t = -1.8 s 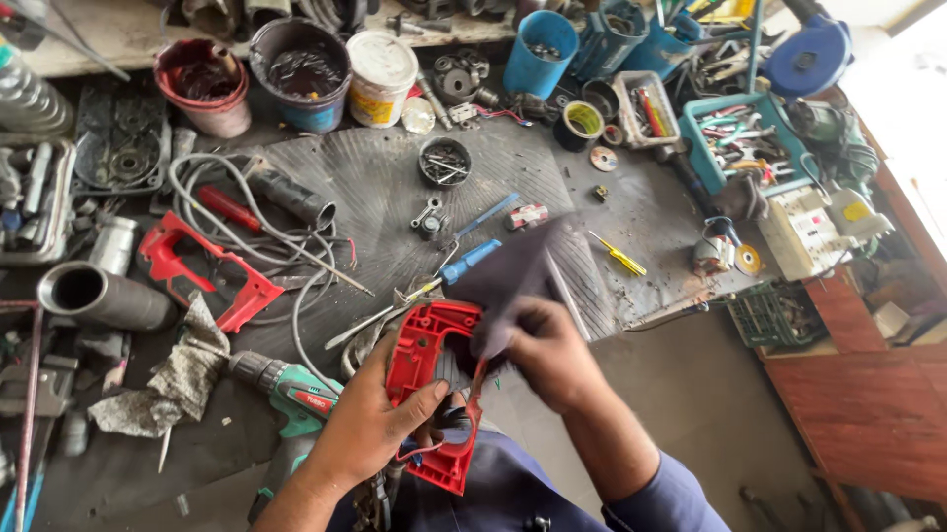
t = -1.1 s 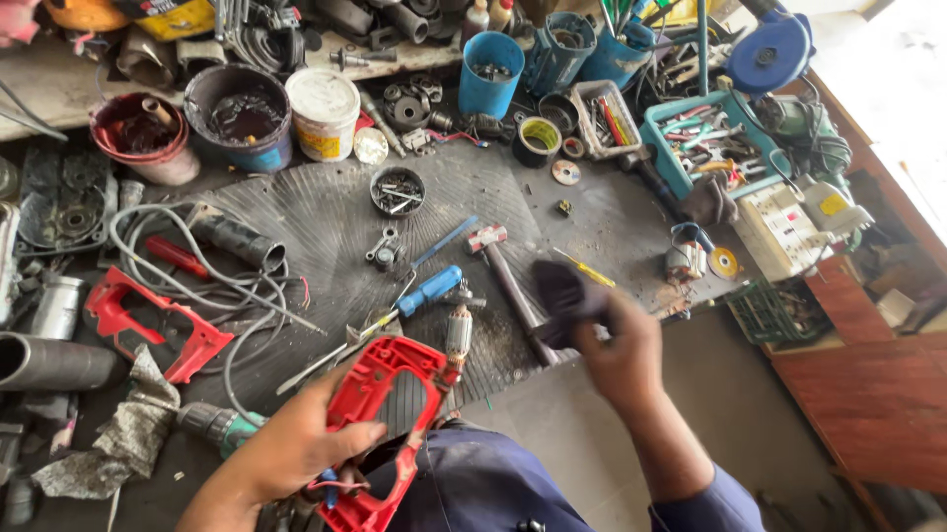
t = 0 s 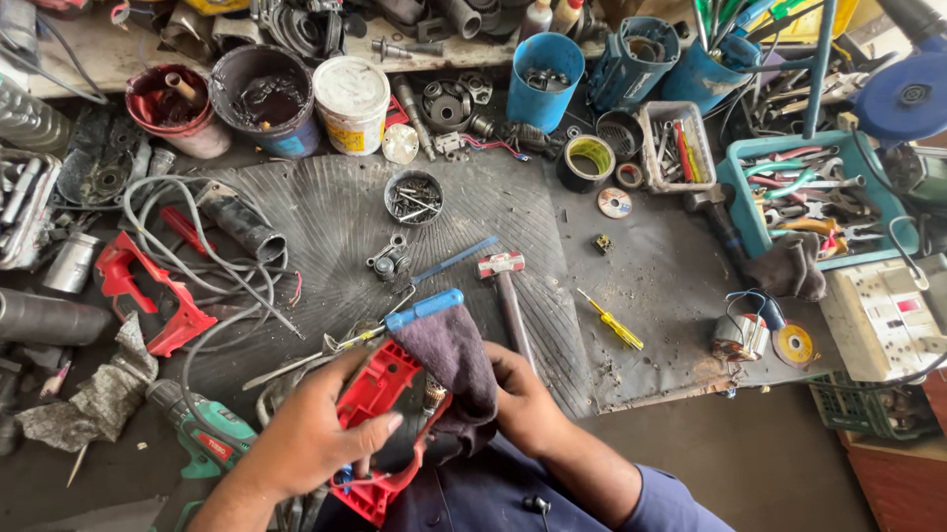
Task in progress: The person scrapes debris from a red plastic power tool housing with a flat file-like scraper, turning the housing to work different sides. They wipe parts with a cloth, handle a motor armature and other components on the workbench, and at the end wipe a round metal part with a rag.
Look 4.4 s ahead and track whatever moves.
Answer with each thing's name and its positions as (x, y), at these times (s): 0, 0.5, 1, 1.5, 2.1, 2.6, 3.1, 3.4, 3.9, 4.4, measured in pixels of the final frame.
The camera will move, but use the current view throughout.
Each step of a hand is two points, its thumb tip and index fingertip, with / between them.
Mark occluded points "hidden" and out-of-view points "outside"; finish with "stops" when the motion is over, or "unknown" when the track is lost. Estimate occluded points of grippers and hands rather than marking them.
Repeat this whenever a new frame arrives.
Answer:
red plastic handle housing half with switch and power cord: (385, 429) (359, 371) (365, 362) (343, 382) (327, 341) (440, 340) (498, 342) (498, 342) (506, 343) (467, 349)
purple cloth: (451, 362) (506, 283) (482, 334) (482, 307) (590, 264) stops
thin blue brush-like scraper: (453, 260) (453, 260) (453, 260) (453, 260) (453, 260) (453, 260) (453, 260) (453, 260) (475, 255) (349, 316)
left hand: (395, 425)/(398, 354) (348, 362)/(349, 331) (360, 361)/(357, 329) (290, 366)/(328, 347) (274, 328)/(293, 303) (363, 315)/(389, 276) (347, 397)/(344, 377) (338, 344)/(347, 316) (462, 257)/(459, 261) (348, 380)/(351, 353)
right hand: (463, 372)/(447, 352) (530, 296)/(532, 251) (497, 322)/(474, 295) (520, 297)/(503, 279) (655, 289)/(668, 298) (525, 417)/(490, 331) (505, 391)/(501, 357) (501, 385)/(500, 341) (498, 381)/(509, 317) (439, 425)/(458, 341)

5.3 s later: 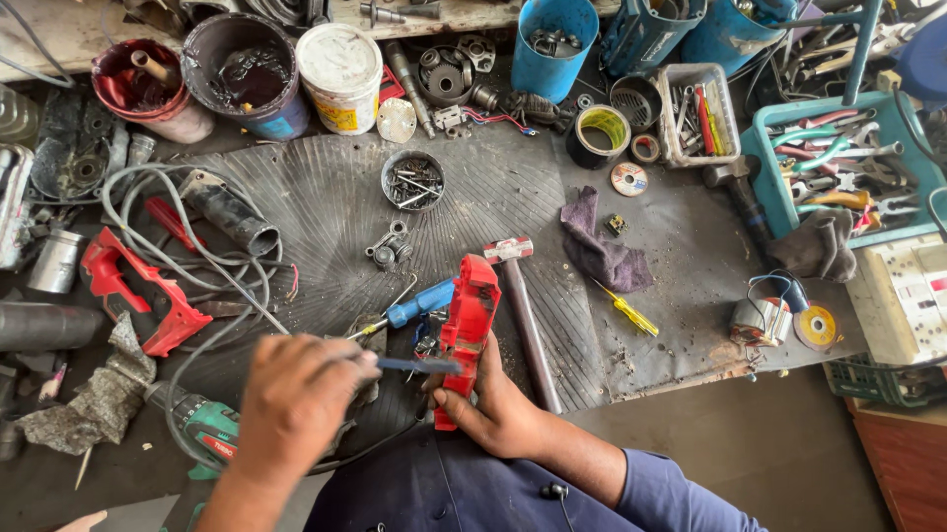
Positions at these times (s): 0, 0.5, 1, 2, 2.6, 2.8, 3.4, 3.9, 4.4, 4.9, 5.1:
red plastic handle housing half with switch and power cord: (466, 340) (467, 341) (468, 341) (457, 353) (463, 355) (461, 357) (459, 365) (433, 389) (394, 424) (370, 449) (364, 457)
thin blue brush-like scraper: (397, 364) (417, 377) (396, 353) (404, 356) (424, 366) (408, 367) (411, 391) (364, 416) (293, 493) (270, 486) (238, 445)
left hand: (368, 370)/(368, 363) (378, 385)/(375, 370) (366, 362)/(360, 350) (388, 353)/(386, 351) (389, 360)/(387, 359) (389, 359)/(384, 352) (383, 374)/(379, 373) (329, 398)/(334, 392) (273, 445)/(275, 449) (276, 455)/(266, 461) (260, 432)/(238, 447)
right hand: (441, 397)/(455, 327) (441, 401)/(464, 320) (447, 402)/(454, 326) (446, 419)/(436, 351) (446, 421)/(437, 359) (448, 421)/(438, 362) (442, 424)/(434, 357) (404, 443)/(412, 380) (363, 477)/(395, 386) (339, 500)/(353, 444) (332, 506)/(342, 459)

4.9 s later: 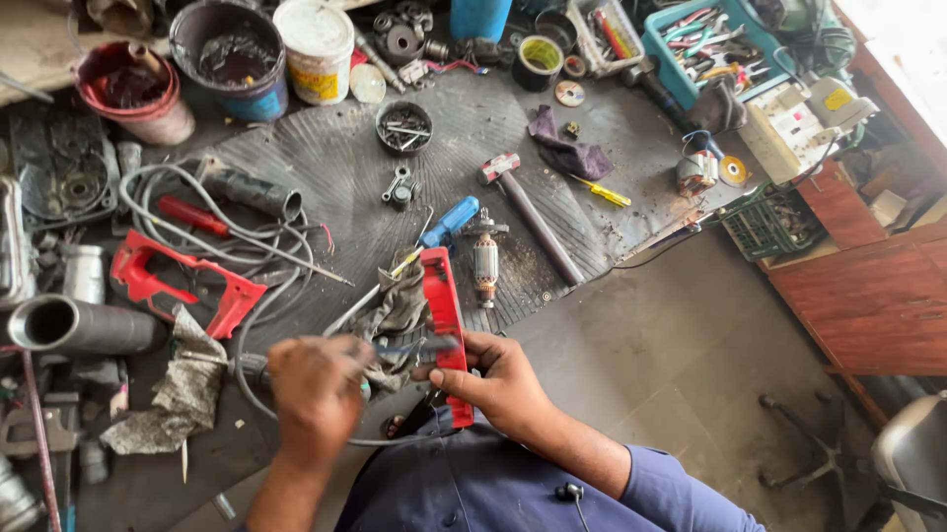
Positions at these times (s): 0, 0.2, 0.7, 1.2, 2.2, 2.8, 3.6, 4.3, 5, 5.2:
red plastic handle housing half with switch and power cord: (445, 334) (444, 340) (468, 335) (465, 338) (543, 267) (526, 258) (532, 260) (530, 266) (525, 264) (527, 258)
thin blue brush-like scraper: (397, 350) (359, 325) (409, 348) (463, 348) (466, 256) (532, 198) (532, 220) (519, 243) (451, 208) (492, 202)
left hand: (372, 357)/(371, 356) (353, 342)/(343, 353) (384, 361)/(375, 354) (412, 351)/(415, 343) (440, 269)/(437, 253) (510, 220)/(507, 219) (516, 262)/(512, 248) (494, 285)/(495, 267) (454, 219)/(453, 218) (467, 207)/(468, 201)
right hand: (437, 377)/(427, 340) (434, 382)/(424, 352) (461, 385)/(445, 353) (476, 386)/(452, 365) (555, 262)/(542, 238) (518, 247)/(489, 248) (544, 232)/(505, 203) (529, 265)/(494, 261) (529, 260)/(488, 247) (538, 261)/(492, 243)

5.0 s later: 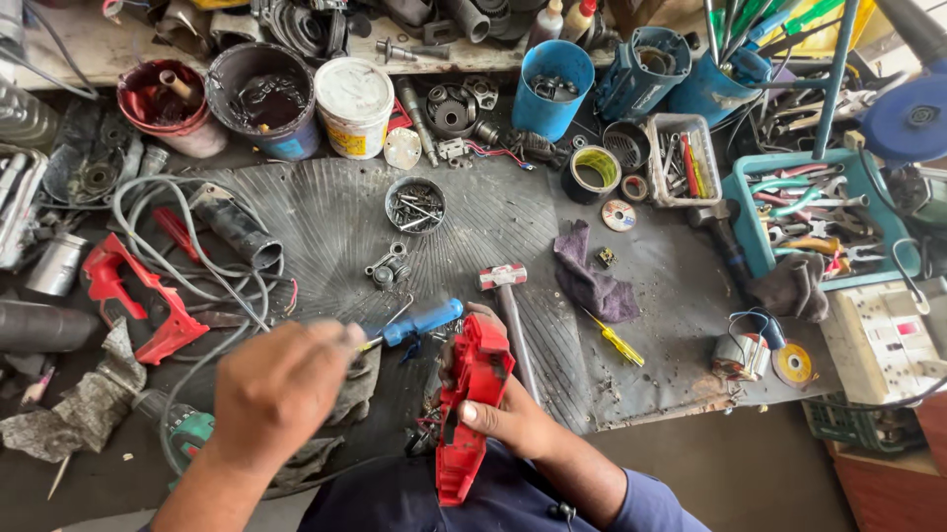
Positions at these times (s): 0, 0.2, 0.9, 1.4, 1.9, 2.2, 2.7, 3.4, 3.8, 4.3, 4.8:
red plastic handle housing half with switch and power cord: (471, 405) (470, 404) (483, 383) (492, 378) (502, 371) (477, 395) (443, 361) (589, 328) (481, 302) (323, 321) (362, 302)
empty red plastic handle housing half: (141, 299) (141, 299) (141, 299) (141, 299) (141, 299) (141, 299) (141, 299) (141, 299) (143, 296) (110, 327) (414, 427)
thin blue brush-like scraper: (373, 338) (417, 351) (354, 311) (417, 343) (365, 328) (351, 338) (333, 375) (374, 426) (115, 323) outside (252, 449)
left hand: (374, 352)/(368, 354) (388, 347)/(387, 343) (317, 323)/(308, 316) (395, 360)/(382, 342) (347, 354)/(339, 339) (333, 370)/(334, 350) (315, 398)/(312, 370) (367, 448)/(367, 433) (172, 342)/(141, 322) (54, 380)/(53, 359) (276, 468)/(299, 426)
right hand: (468, 410)/(446, 363) (472, 420)/(446, 366) (491, 394)/(461, 294) (531, 402)/(468, 342) (520, 370)/(477, 299) (432, 374)/(451, 336) (448, 341)/(476, 327) (589, 300)/(573, 305) (506, 307)/(481, 294) (361, 380)/(365, 331) (406, 374)/(371, 347)

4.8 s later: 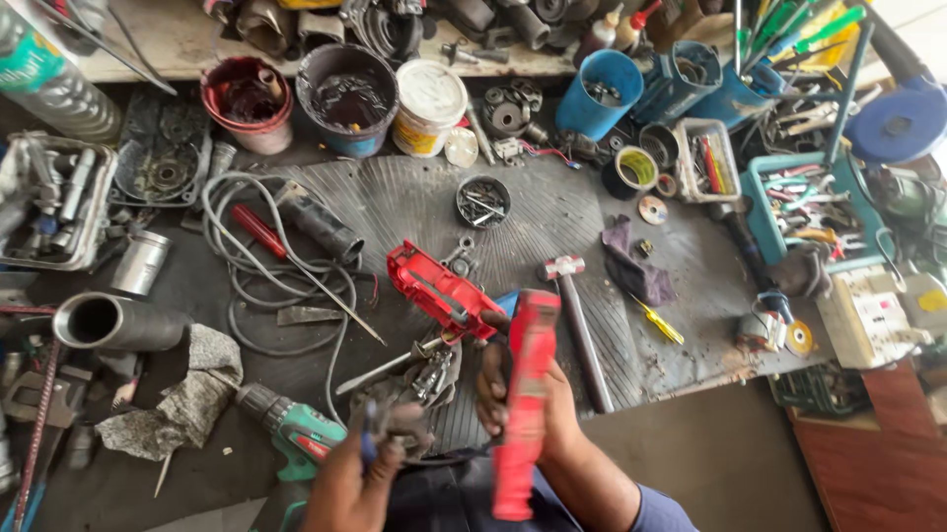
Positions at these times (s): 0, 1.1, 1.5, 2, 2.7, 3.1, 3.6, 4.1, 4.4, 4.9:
empty red plastic handle housing half: (524, 402) (539, 439) (577, 431) (671, 398) (687, 379) (691, 375) (681, 393) (689, 407) (675, 408) (671, 418)
thin blue brush-like scraper: (368, 433) (486, 407) (551, 408) (631, 330) (664, 336) (656, 347) (641, 349) (670, 390) (678, 399) (650, 416)
left hand: (397, 447)/(403, 409) (473, 414)/(496, 386) (519, 401)/(541, 377) (605, 336)/(629, 309) (659, 365)/(656, 334) (654, 381)/(645, 353) (647, 377)/(633, 357) (651, 399)/(661, 376) (667, 419)/(663, 392) (641, 432)/(652, 395)
right hand: (528, 354)/(492, 332) (557, 402)/(562, 355) (597, 393)/(594, 353) (680, 367)/(657, 341) (693, 346)/(672, 325) (693, 345)/(676, 326) (684, 359)/(664, 337) (690, 373)/(657, 339) (679, 377)/(654, 347) (671, 382)/(640, 355)

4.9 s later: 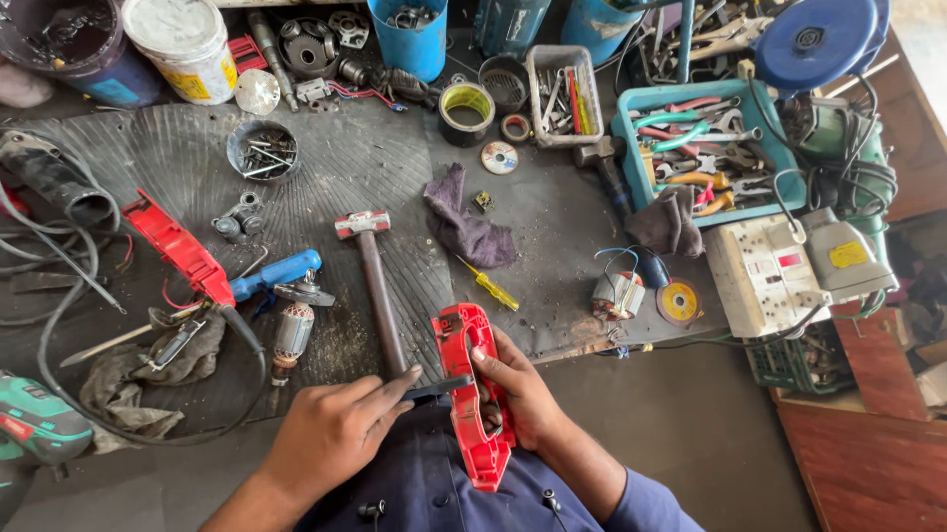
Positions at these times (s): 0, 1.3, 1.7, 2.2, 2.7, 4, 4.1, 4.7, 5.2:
empty red plastic handle housing half: (473, 395) (476, 379) (482, 368) (481, 365) (485, 366) (487, 419) (499, 405) (501, 422) (497, 349)
thin blue brush-like scraper: (423, 392) (408, 372) (424, 355) (427, 348) (441, 362) (415, 357) (428, 326) (409, 306) (331, 239)
left hand: (413, 410)/(425, 367) (386, 405)/(396, 357) (410, 387)/(410, 352) (419, 377)/(419, 340) (428, 389)/(436, 337) (402, 341)/(391, 320) (411, 324)/(398, 305) (410, 317)/(392, 295) (350, 247)/(335, 235)
right hand: (477, 352)/(463, 323) (484, 338)/(476, 309) (492, 328)/(489, 302) (494, 323)/(499, 292) (497, 328)/(488, 313) (470, 377)/(448, 354) (482, 368)/(460, 344) (476, 382)/(445, 364) (497, 314)/(505, 291)

